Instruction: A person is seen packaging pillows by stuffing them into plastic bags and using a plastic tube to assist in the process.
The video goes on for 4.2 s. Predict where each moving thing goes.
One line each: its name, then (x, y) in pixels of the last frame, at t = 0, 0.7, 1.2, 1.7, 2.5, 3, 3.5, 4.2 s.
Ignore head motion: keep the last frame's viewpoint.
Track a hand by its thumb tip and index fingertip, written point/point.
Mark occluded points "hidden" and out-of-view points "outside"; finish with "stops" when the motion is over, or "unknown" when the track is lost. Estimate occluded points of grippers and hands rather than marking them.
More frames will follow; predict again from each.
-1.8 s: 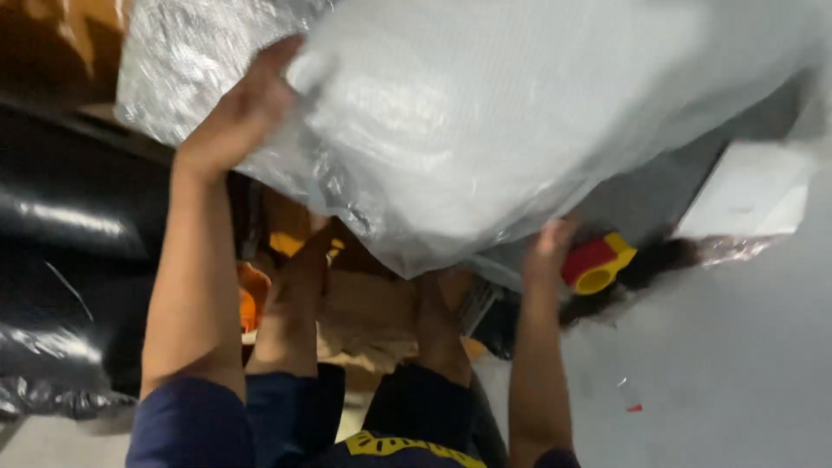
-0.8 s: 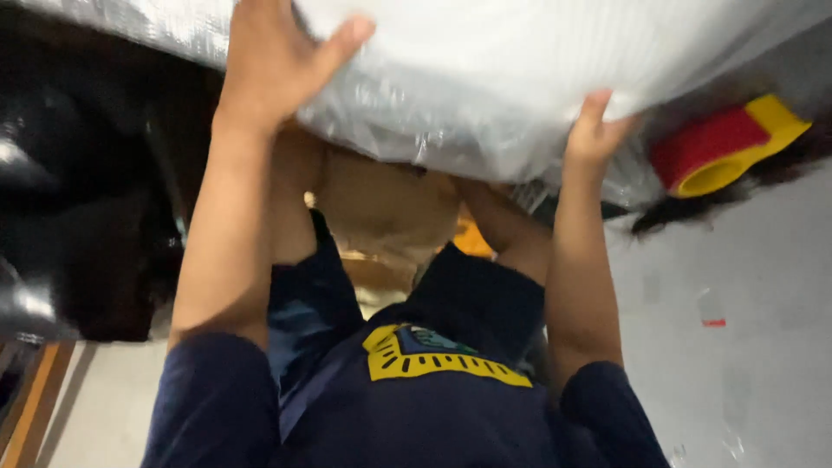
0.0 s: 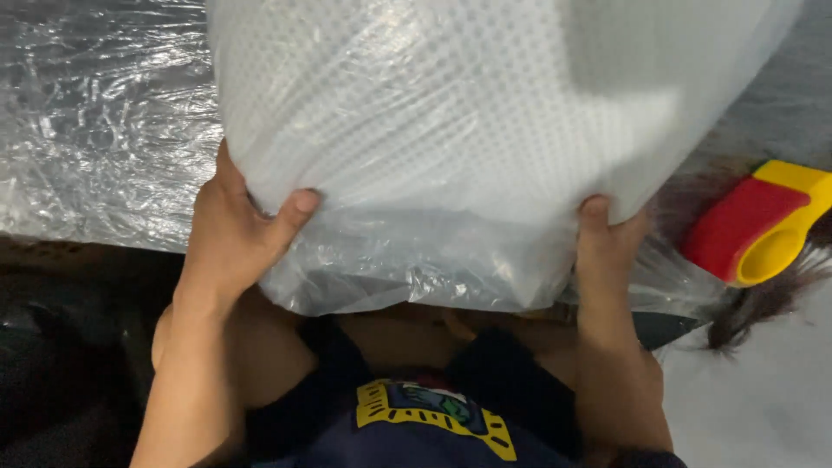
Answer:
white pillow in clear plastic bag: (455, 117) (447, 96) (436, 88) (445, 95) (447, 215) (455, 244) (466, 151) (498, 18)
brown feather duster: (786, 286) (786, 286) (786, 286) (786, 286) (786, 286) (786, 286) (786, 286) (790, 162)
white plastic tube on a hose: hidden hidden (539, 281) hidden hidden (486, 281) (553, 295) (608, 376)
left hand: (318, 196)/(255, 124) (293, 190)/(274, 138) (230, 200)/(183, 154) (285, 244)/(242, 196) (254, 226)/(192, 164) (261, 299)/(216, 279) (287, 337)/(282, 277) (341, 204)/(297, 170)
right hand: (591, 201)/(608, 173) (620, 158)/(615, 142) (628, 198)/(647, 176) (539, 244)/(582, 196) (525, 254)/(539, 242) (482, 267)/(502, 230) (533, 265)/(556, 236) (724, 194)/(727, 198)

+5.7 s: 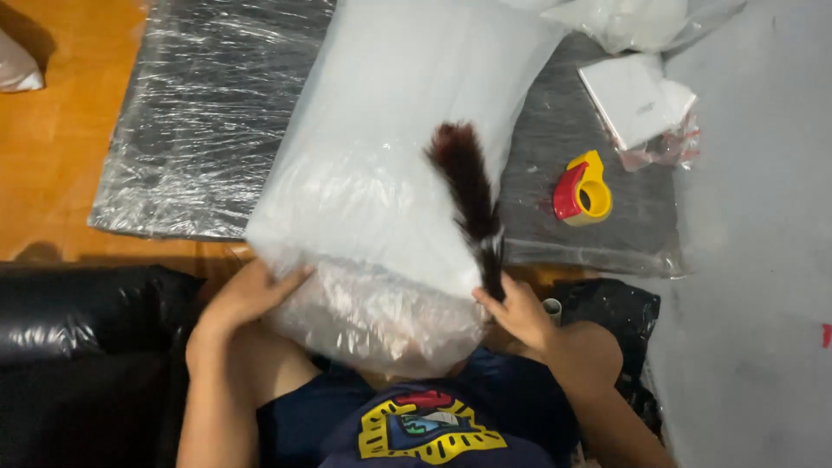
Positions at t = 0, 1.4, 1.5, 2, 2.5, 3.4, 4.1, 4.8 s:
brown feather duster: (473, 208) (433, 37) outside (412, 59) (420, 200) (511, 174) (520, 85) (413, 264)
left hand: (302, 275)/(279, 265) (358, 233)/(282, 209) (356, 232)/(283, 209) (357, 246)/(289, 218) (331, 236)/(278, 213) (352, 222)/(311, 209) (339, 256)/(312, 242) (286, 264)/(273, 268)
right hand: (477, 292)/(490, 286) (484, 92)/(486, 83) (504, 56)/(504, 42) (495, 127)/(497, 114) (499, 204)/(503, 196) (492, 240)/(493, 235) (533, 135)/(536, 138) (505, 254)/(502, 245)

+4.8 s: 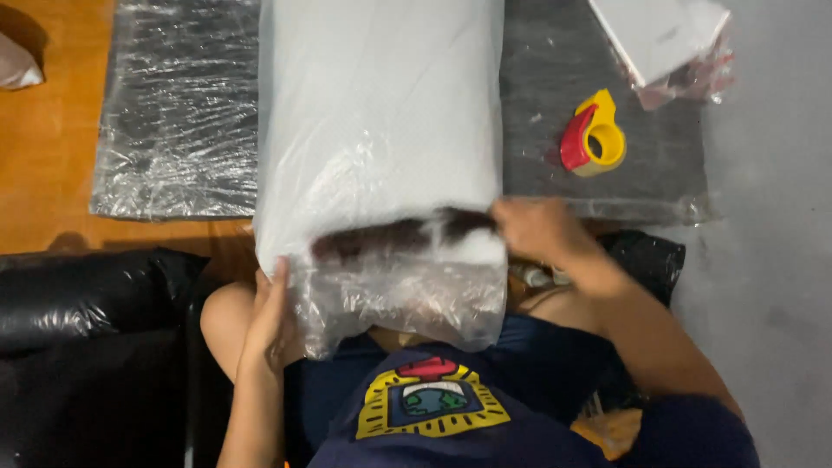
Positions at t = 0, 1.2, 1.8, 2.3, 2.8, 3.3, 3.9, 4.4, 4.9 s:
white pillow in clear plastic bag: (380, 130) (361, 104) (355, 143) (345, 139) (363, 126) (369, 132) (387, 170) (394, 146) (385, 148)
brown feather duster: (406, 237) (569, 74) (511, 63) (408, 100) (315, 257) (470, 112) (493, 167) (401, 196) (359, 62)
left hand: (283, 248)/(276, 254) (418, 203)/(414, 153) (453, 289)/(437, 242) (439, 323)/(423, 275) (441, 329)/(434, 297) (277, 165)/(224, 174) (394, 259)/(334, 192) (462, 274)/(437, 224) (455, 274)/(431, 233)
right hand: (510, 223)/(506, 214) (552, 152)/(536, 178) (535, 115)/(543, 111) (464, 190)/(477, 193) (423, 229)/(420, 223) (463, 185)/(477, 196) (467, 252)/(483, 250) (498, 208)/(504, 201) (455, 79)/(462, 81)

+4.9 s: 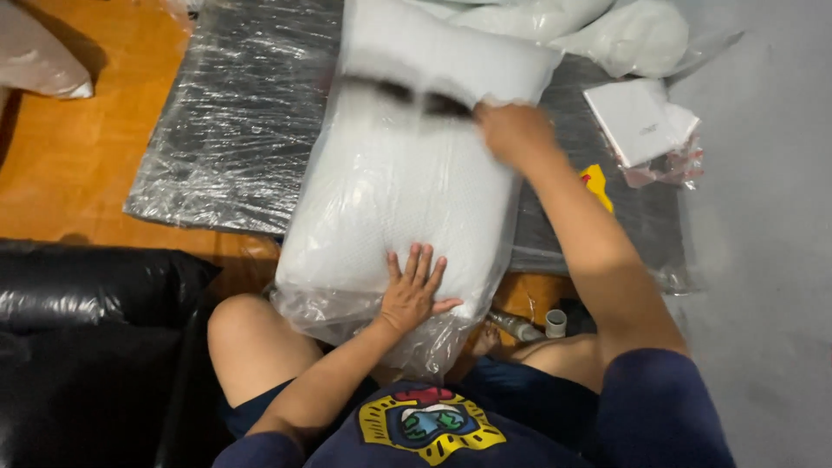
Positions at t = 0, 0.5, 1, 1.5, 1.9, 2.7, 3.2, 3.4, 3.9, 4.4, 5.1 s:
white pillow in clear plastic bag: (410, 175) (406, 176) (405, 180) (401, 192) (410, 194) (430, 172) (432, 163) (431, 165) (447, 169) (439, 170) (430, 167)
brown feather duster: (406, 97) (481, 70) (404, 222) (425, 249) (665, 185) (623, 201) stops
left hand: (460, 302)/(444, 258) (466, 299)/(451, 256) (454, 313)/(433, 251) (285, 234)/(270, 231) (311, 243)/(293, 250) (345, 175)/(331, 190) (365, 213)/(324, 196) (386, 256)/(327, 192) (346, 203)/(336, 192) (397, 266)/(377, 267) (353, 251)/(342, 242)
right hand: (482, 123)/(487, 125) (489, 136)/(502, 139) (499, 251)/(506, 249) (500, 311)/(507, 304) (656, 234)/(663, 250) (524, 205)/(516, 205) (495, 286)/(552, 230) (539, 255)/(537, 242) (590, 235)/(590, 233) (476, 260)/(493, 236) (510, 253)/(509, 249)

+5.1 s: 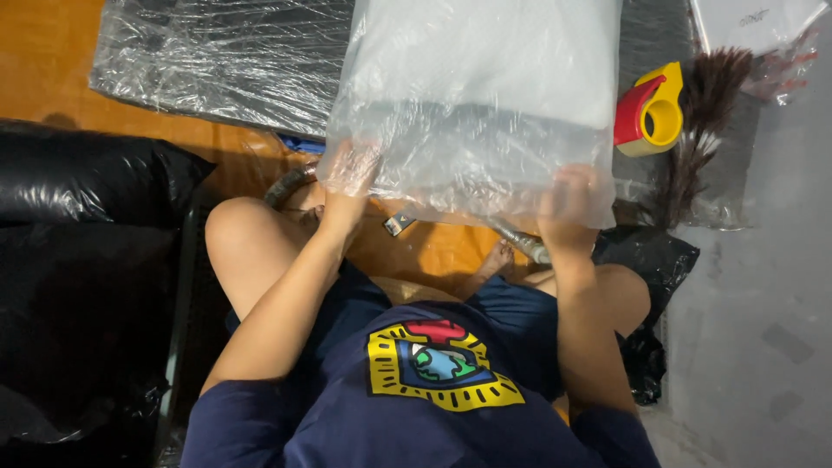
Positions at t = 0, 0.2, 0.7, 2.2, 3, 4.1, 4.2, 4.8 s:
white pillow in clear plastic bag: (478, 65) (481, 69) (476, 69) (470, 75) (470, 75) (486, 75) (487, 73) (502, 82)
white plastic tube on a hose: (546, 256) (546, 256) (580, 250) (382, 262) (397, 236) (426, 210) (426, 210) (469, 211)
left hand: (371, 163)/(358, 151) (375, 156)/(372, 158) (395, 164)/(379, 160) (432, 279)/(435, 262) (397, 210)/(398, 212) (410, 170)/(367, 135) (398, 169)/(371, 135) (429, 179)/(426, 165)
right hand: (555, 186)/(556, 182) (527, 209)/(537, 199) (563, 258)/(597, 241) (429, 257)/(424, 229) (410, 238)/(419, 212) (452, 209)/(461, 196) (452, 210)/(461, 197) (486, 222)/(492, 211)

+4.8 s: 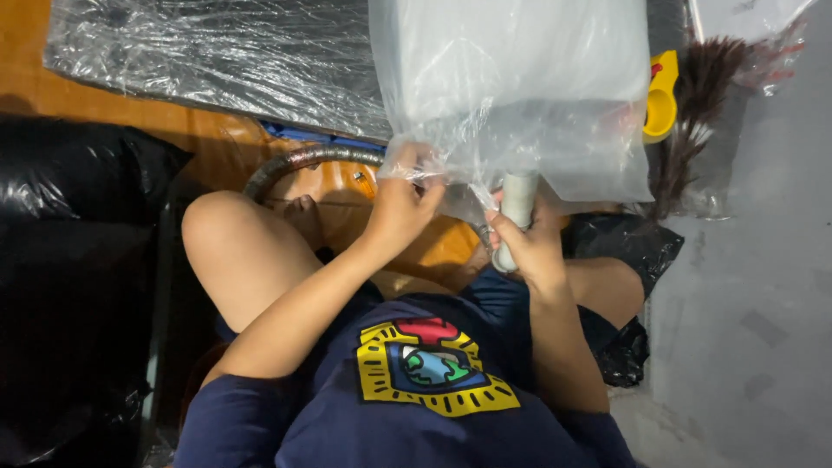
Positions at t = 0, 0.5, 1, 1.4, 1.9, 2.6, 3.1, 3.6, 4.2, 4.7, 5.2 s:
white pillow in clear plastic bag: (514, 65) (526, 68) (525, 68) (523, 66) (526, 67) (524, 66) (524, 65) (528, 62) stops
white plastic tube on a hose: (515, 214) (489, 266) (470, 220) (457, 209) (462, 202) (460, 201) (459, 198) (459, 192) (457, 190) stops
left hand: (436, 167)/(433, 153) (434, 166)/(429, 147) (437, 174)/(426, 145) (431, 165)/(429, 157) (435, 169)/(433, 164) (441, 171)/(439, 174) (449, 202)/(435, 178) (454, 193)/(444, 185) (451, 196)/(432, 163) (448, 198)/(432, 167) (446, 186)/(434, 167)
right hand: (492, 213)/(498, 201) (458, 288)/(465, 253) (466, 213)/(467, 170) (467, 187)/(451, 164) (474, 180)/(482, 145) (464, 177)/(473, 157) (461, 174)/(475, 155) (471, 175)/(476, 153) (482, 163)/(486, 148) (471, 162)/(474, 157) (464, 179)/(466, 182)

